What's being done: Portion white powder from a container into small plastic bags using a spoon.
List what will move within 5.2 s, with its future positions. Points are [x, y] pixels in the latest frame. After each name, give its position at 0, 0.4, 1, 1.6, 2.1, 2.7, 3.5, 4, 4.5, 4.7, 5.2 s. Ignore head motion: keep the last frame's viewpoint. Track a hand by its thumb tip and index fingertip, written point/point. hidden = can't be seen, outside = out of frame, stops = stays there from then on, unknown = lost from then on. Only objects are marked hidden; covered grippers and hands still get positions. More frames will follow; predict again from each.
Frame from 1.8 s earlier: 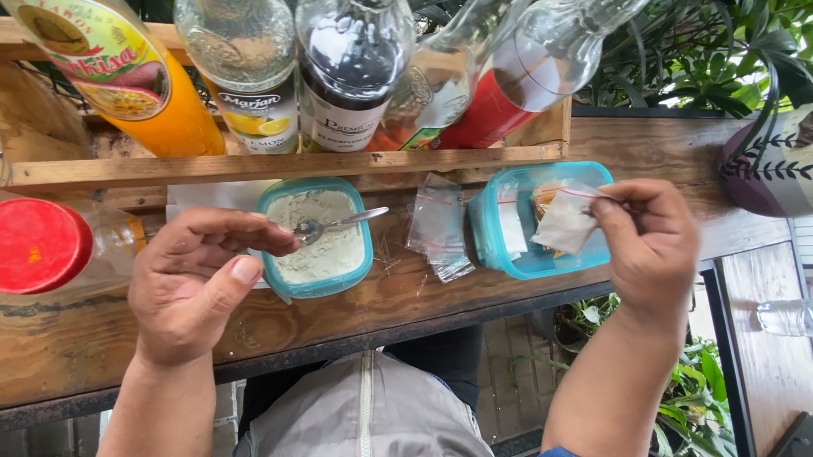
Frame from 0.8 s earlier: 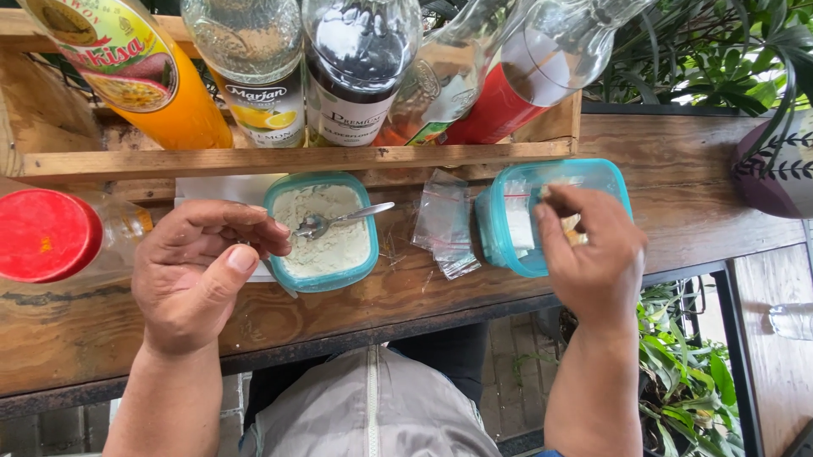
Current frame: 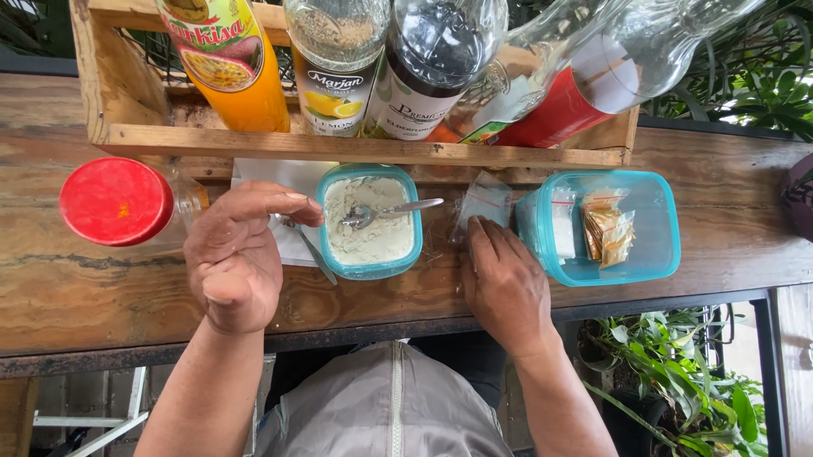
small clear zip bag with red seal: hidden hidden [525, 238] [521, 278] [525, 270] [601, 287] [521, 273] [480, 277] [474, 303] stops
empty clear zip bag with red seal: hidden hidden hidden [500, 297] [504, 308] [485, 214] [492, 212] stops
left hand: [215, 297]/[292, 205] [229, 288]/[300, 207] [276, 266]/[310, 205] [497, 324]/[489, 271] [485, 295]/[483, 265] [470, 242]/[477, 214] [528, 325]/[536, 283] [494, 327]/[476, 259] [498, 335]/[485, 279] [487, 320]/[473, 272] [486, 315]/[485, 275]
right hand: [472, 253]/[470, 222] [489, 243]/[485, 233] [551, 256]/[560, 251] [551, 285]/[574, 272] [560, 270]/[579, 252] [644, 290]/[674, 282] [571, 264]/[591, 247] [500, 254]/[511, 245] [462, 272]/[457, 255] [494, 285]/[495, 258] [500, 298]/[500, 281]

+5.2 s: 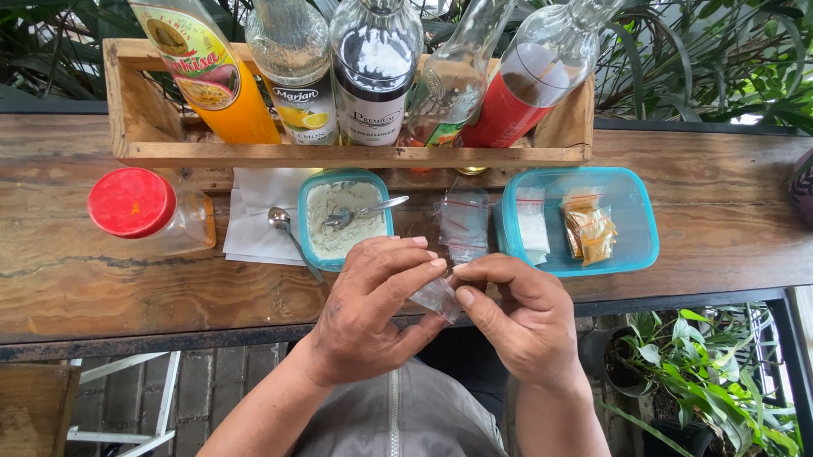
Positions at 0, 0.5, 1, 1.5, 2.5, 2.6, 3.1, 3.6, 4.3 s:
small clear zip bag with red seal: [437, 297] [443, 298] [447, 300] [443, 300] [438, 301] [437, 298] [434, 300] [423, 297] [412, 300]
left hand: [450, 309]/[441, 268] [451, 306]/[449, 272] [457, 312]/[449, 270] [452, 317]/[466, 302] [436, 298]/[437, 294] [437, 297]/[435, 295] [434, 302]/[422, 305] [431, 299]/[431, 260] [442, 330]/[429, 279]
right hand: [463, 293]/[461, 276] [464, 293]/[467, 268] [479, 287]/[479, 274] [466, 303]/[462, 299] [466, 298]/[460, 283] [464, 300]/[462, 287] [450, 308]/[441, 298] [448, 307]/[440, 300] [445, 314]/[434, 309]

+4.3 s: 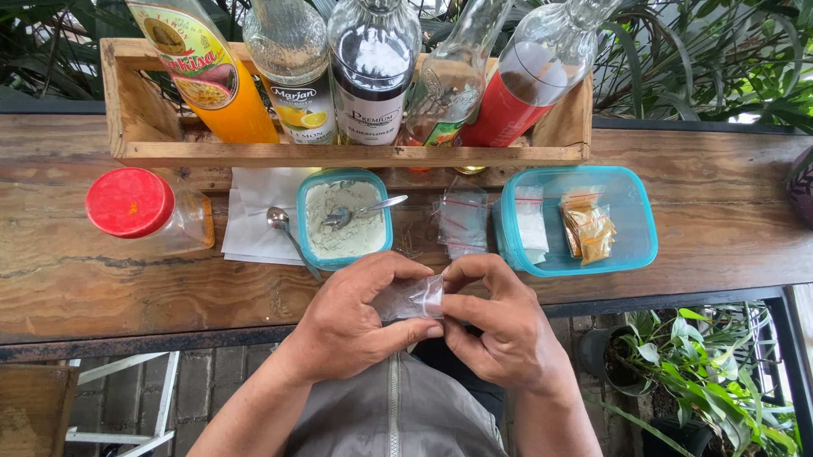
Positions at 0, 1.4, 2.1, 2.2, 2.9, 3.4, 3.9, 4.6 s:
small clear zip bag with red seal: [412, 300] [293, 217] [298, 221] [298, 222] [305, 226] stops
small metal spoon: [365, 209] [367, 213] [382, 205] [381, 210] [393, 205] [383, 201] [361, 210] [379, 211]
left hand: [441, 330]/[428, 279] [327, 231]/[302, 196] [333, 237]/[308, 200] [333, 237]/[308, 200] [340, 241]/[315, 203] [352, 241]/[324, 202] [348, 240]/[319, 201] [344, 241]/[316, 203]
right hand: [444, 314]/[434, 309] [389, 197]/[405, 217] [402, 200]/[413, 217] [396, 203]/[411, 220] [428, 188]/[439, 209] [433, 176]/[444, 201] [402, 214]/[414, 229] [394, 202]/[409, 224]

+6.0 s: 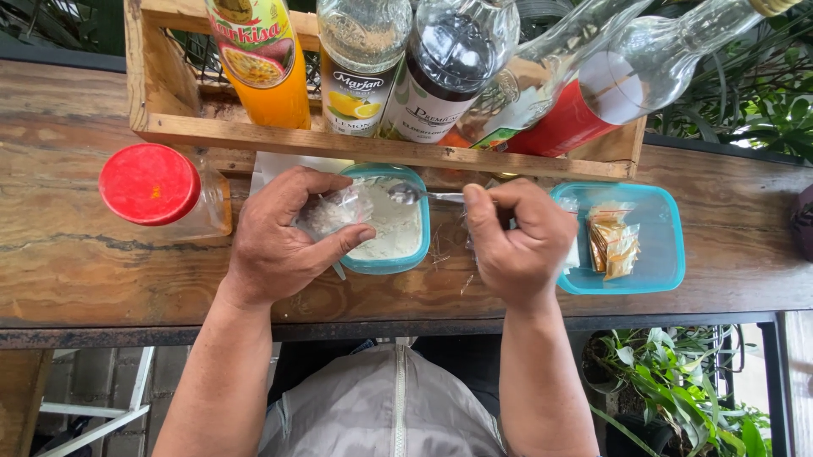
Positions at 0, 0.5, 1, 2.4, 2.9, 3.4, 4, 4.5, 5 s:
small clear zip bag with red seal: [335, 212] [336, 213] [339, 215] [310, 206] [336, 213] [340, 215] [339, 217] [337, 215] [303, 195]
small metal spoon: [441, 196] [417, 206] [444, 197] [428, 209] [416, 215] [441, 202] [393, 201] [391, 214] [428, 200]
left hand: [372, 230]/[344, 186] [372, 232]/[344, 187] [376, 233]/[346, 191] [329, 226]/[314, 171] [371, 221]/[344, 178] [373, 224]/[346, 181] [375, 229]/[348, 180] [373, 224]/[346, 178] [298, 212]/[319, 173]
right hand: [474, 188]/[480, 210] [426, 195]/[439, 218] [492, 175]/[501, 202] [450, 191]/[458, 218] [428, 196]/[441, 220] [475, 178]/[475, 198] [417, 190]/[424, 222] [422, 225]/[432, 228] [468, 189]/[468, 209]

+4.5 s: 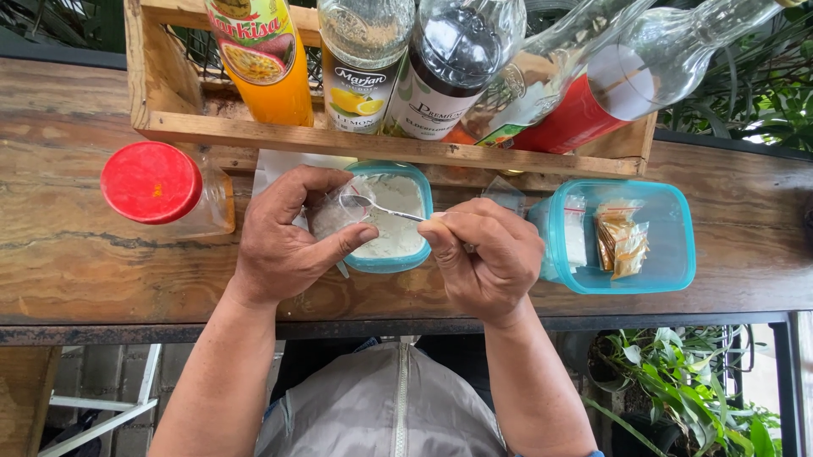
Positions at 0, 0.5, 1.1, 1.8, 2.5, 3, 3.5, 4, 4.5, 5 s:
small clear zip bag with red seal: [339, 213] [306, 193] [308, 201] [411, 224] [434, 226] [430, 225] [429, 225] [437, 229] [436, 239] [435, 237]
small metal spoon: [394, 212] [432, 198] [418, 205] [416, 202] stops
left hand: [375, 223]/[348, 176] [300, 211]/[321, 171] [274, 178]/[349, 177] [405, 248]/[436, 207] [420, 249]/[452, 233] [433, 257]/[444, 228] [443, 256]/[445, 230] [427, 236]/[452, 247] [452, 219]/[454, 212] [437, 212]/[446, 210]
right hand: [424, 223]/[435, 227] [472, 187]/[472, 207] [467, 180]/[478, 182] [441, 215]/[442, 215] [472, 198]/[472, 214] [468, 199]/[468, 217] [470, 202]/[466, 217] [478, 201]/[476, 217] [466, 218]/[464, 232] [478, 214]/[476, 228]

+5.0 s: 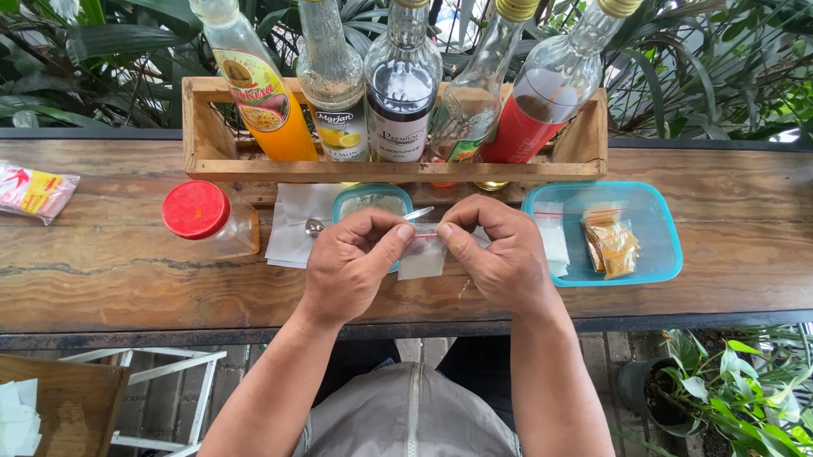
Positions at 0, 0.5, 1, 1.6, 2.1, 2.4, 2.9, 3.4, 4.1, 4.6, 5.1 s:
small clear zip bag with red seal: [422, 251] [426, 257] [425, 255] [536, 228] [562, 234] [550, 231] [545, 221] stops
empty clear zip bag with red seal: hidden hidden hidden hidden hidden hidden hidden hidden [478, 218] [462, 225] [403, 232]
left hand: [411, 225]/[419, 223] [425, 234]/[424, 227] [419, 237]/[416, 228] [374, 224]/[380, 216] [362, 233]/[364, 226] [359, 235]/[362, 225] [359, 238]/[365, 230] [358, 249]/[364, 241] [371, 255]/[377, 245] [442, 277]/[429, 225] [375, 226]/[383, 216]
right hand: [443, 223]/[444, 235] [431, 237]/[434, 214] [429, 236]/[431, 209] [545, 214]/[542, 211] [572, 221]/[569, 213] [555, 221]/[564, 210] [579, 218]/[585, 200] [473, 254]/[467, 238] [479, 234]/[478, 228] [500, 232]/[507, 229] [418, 250]/[422, 246]

